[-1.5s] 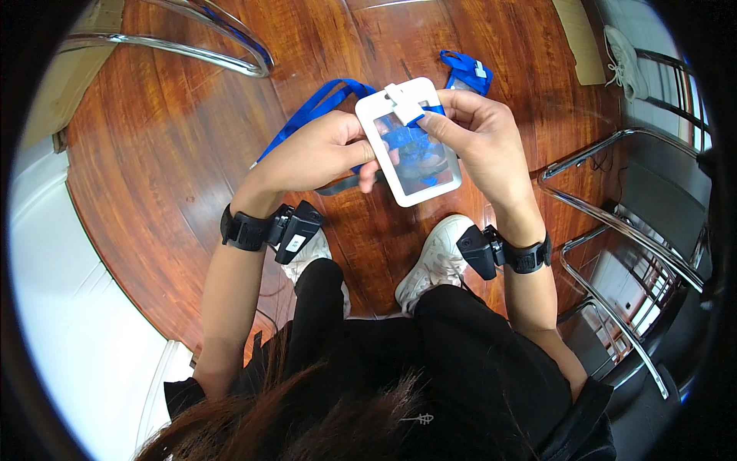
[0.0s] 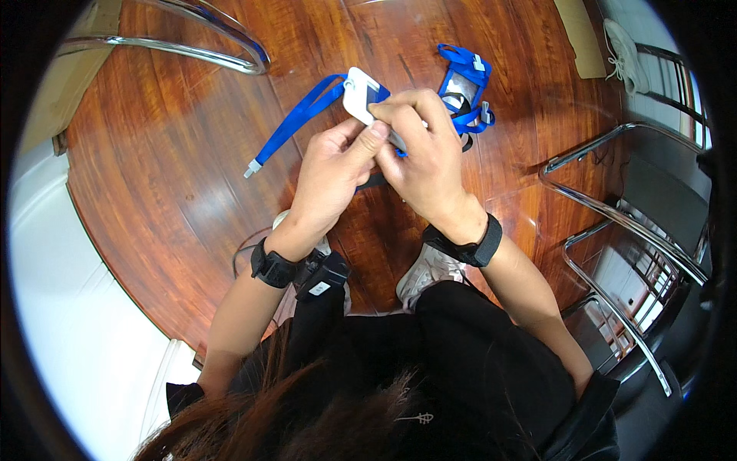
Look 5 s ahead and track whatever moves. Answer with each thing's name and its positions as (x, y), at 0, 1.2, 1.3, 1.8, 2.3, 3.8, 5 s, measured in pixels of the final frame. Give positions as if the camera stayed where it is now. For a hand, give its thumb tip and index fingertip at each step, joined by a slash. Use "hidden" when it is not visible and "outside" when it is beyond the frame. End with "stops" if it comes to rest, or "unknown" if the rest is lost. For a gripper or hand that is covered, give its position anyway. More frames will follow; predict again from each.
white badge holder with blue lanyard: (374, 108) (396, 115) (395, 115) (377, 122) (373, 126) (377, 120) (361, 136)
left hand: (379, 119)/(392, 126) (374, 131)/(367, 129) (372, 131)/(364, 130) (359, 127)/(355, 132) (395, 168)/(384, 142) (373, 138)/(374, 162) (365, 137)/(377, 160)
right hand: (377, 134)/(378, 115) (405, 107)/(406, 90) (404, 109)/(406, 91) (380, 144)/(393, 131) (387, 155)/(393, 139) (384, 134)/(386, 114) (377, 150)/(370, 131)

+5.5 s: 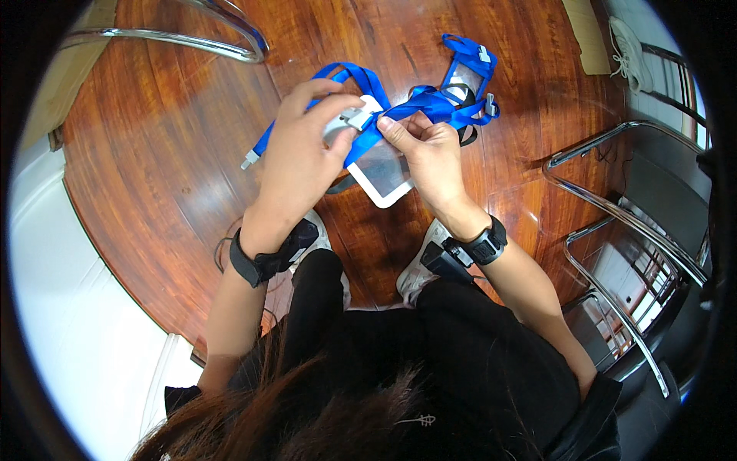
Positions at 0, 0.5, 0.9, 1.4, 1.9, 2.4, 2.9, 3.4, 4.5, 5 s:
white badge holder with blue lanyard: (374, 156) (372, 155) (382, 162) (375, 163) (367, 186) (359, 194) (365, 182) (377, 184) (378, 179) (376, 167)
left hand: (343, 121)/(356, 90) (357, 142)/(371, 118) (372, 137)/(376, 113) (361, 131)/(355, 100) (357, 157)/(362, 123) (348, 159)/(350, 122) (355, 144)/(339, 134) (360, 154)/(363, 141) (363, 148)/(361, 132) (359, 136)/(356, 126)
right hand: (380, 124)/(381, 124) (379, 122)/(384, 111) (384, 113)/(396, 109) (383, 123)/(382, 114) (362, 161)/(367, 143) (361, 162)/(365, 137) (367, 144)/(376, 121) (376, 139)/(389, 123) (370, 136)/(382, 131) (368, 132)/(381, 122)

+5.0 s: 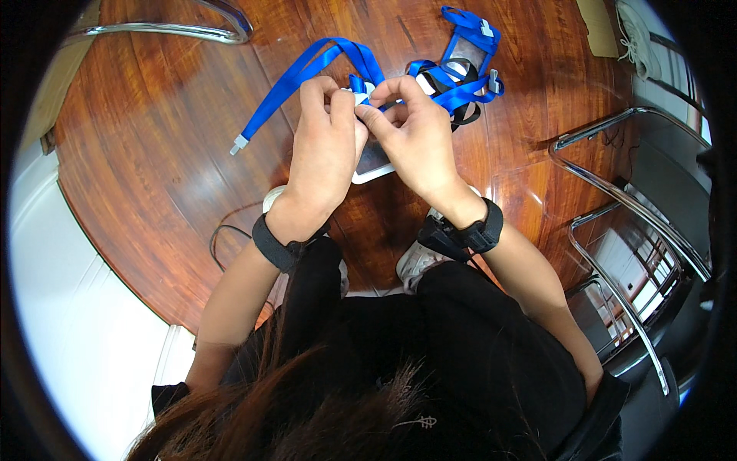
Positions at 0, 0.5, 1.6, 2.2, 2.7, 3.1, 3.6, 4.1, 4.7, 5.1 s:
white badge holder with blue lanyard: (371, 148) (366, 152) (373, 155) (379, 157) (375, 161) (385, 192) (380, 169) (374, 163) (376, 125) (379, 119)
left hand: (352, 115)/(347, 104) (353, 120)/(343, 111) (352, 119)/(354, 107) (366, 125)/(365, 111) (367, 127)/(360, 131) (377, 148)/(371, 144) (365, 124)/(362, 114) (357, 123)/(350, 121) (366, 119)/(356, 126) (362, 118)/(357, 115)
right hand: (361, 110)/(376, 98) (366, 106)/(371, 98) (370, 102)/(375, 95) (384, 110)/(386, 104) (380, 122)/(384, 114) (382, 131)/(382, 122) (383, 122)/(385, 105) (366, 139)/(373, 121) (385, 114)/(386, 98) (389, 102)/(390, 86)

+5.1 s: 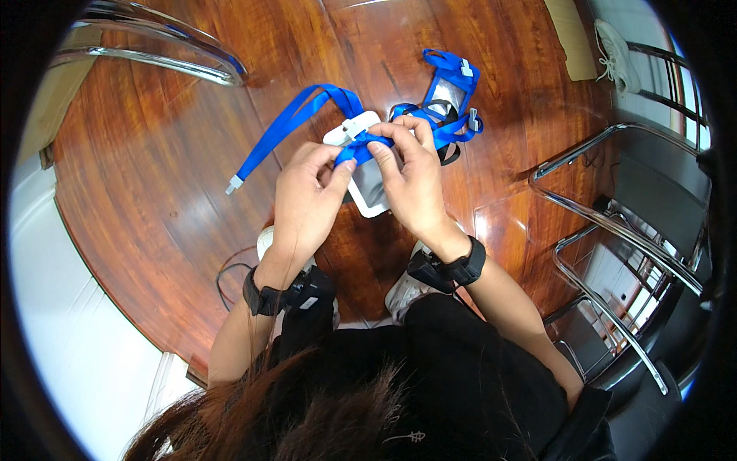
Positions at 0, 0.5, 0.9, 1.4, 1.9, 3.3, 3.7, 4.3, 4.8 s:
white badge holder with blue lanyard: (365, 165) (365, 171) (367, 169) (351, 144) (348, 149) (345, 199) (346, 206) (349, 200) (351, 208)
left hand: (349, 164)/(345, 161) (336, 157)/(339, 141) (354, 171)/(352, 150) (328, 152)/(320, 139) (328, 155)/(331, 152) (340, 175)/(336, 164) (346, 175)/(337, 164) (343, 173)/(338, 162) (344, 183)/(342, 172)
right hand: (374, 148)/(374, 133) (371, 156)/(374, 138) (369, 156)/(380, 138) (355, 181)/(359, 157) (347, 180)/(347, 170) (353, 174)/(360, 166) (351, 176)/(356, 167) (357, 160)/(348, 149) (351, 169)/(344, 163)

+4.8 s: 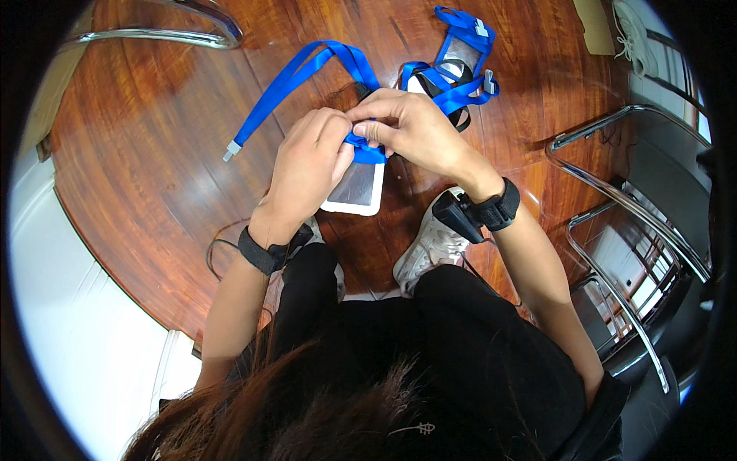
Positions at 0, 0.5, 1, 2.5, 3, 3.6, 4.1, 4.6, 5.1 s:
white badge holder with blue lanyard: (357, 171) (347, 170) (353, 166) (355, 181) (356, 161) (370, 166) (362, 107) (359, 127) (366, 120)
left hand: (350, 143)/(347, 131) (360, 143)/(351, 128) (369, 120)/(357, 123) (357, 140)/(356, 122) (350, 138)/(355, 116) (356, 142)/(364, 128) (362, 135)/(348, 93) (359, 131)/(325, 95) (362, 109)/(338, 87)
right hand: (357, 129)/(350, 123) (367, 134)/(365, 123) (375, 116)/(378, 113) (353, 149)/(355, 138) (377, 132)/(377, 121) (402, 111)/(401, 101) (397, 117)/(397, 103) (381, 128)/(374, 121) (385, 119)/(392, 109)

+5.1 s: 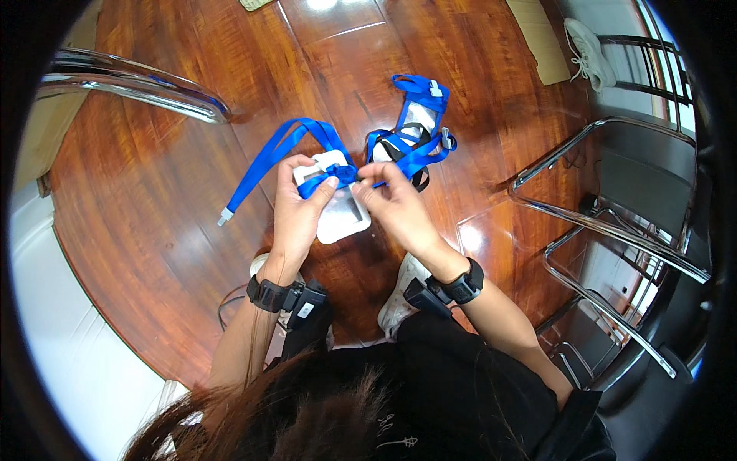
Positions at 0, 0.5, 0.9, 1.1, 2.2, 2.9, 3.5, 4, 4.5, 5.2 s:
white badge holder with blue lanyard: (333, 197) (426, 102) (440, 84) stops
blue lanyard with white clip: (275, 143) (275, 143) (289, 136) (290, 130) (296, 118) (297, 125) (296, 135) (336, 190) (339, 175) (333, 175)
black lanyard: (342, 171) (342, 171) (342, 171) (337, 196) (362, 190) (346, 206) (360, 159) stops
left hand: (335, 180)/(313, 160) (295, 178)/(285, 159) (270, 175)/(263, 161) (272, 168)/(276, 168) (278, 161)/(300, 133) (305, 192)/(325, 153) (317, 204)/(318, 146) (328, 220)/(321, 154) (329, 191)/(330, 168) (326, 186)/(325, 171)
right hand: (354, 187)/(361, 177) (433, 122)/(423, 120) (376, 166)/(376, 153) (351, 175)/(356, 157) (389, 147)/(382, 128) (345, 201)/(338, 189) (363, 184)/(345, 149) (344, 197)/(337, 193) (341, 185)/(337, 191) (338, 190)/(336, 190)

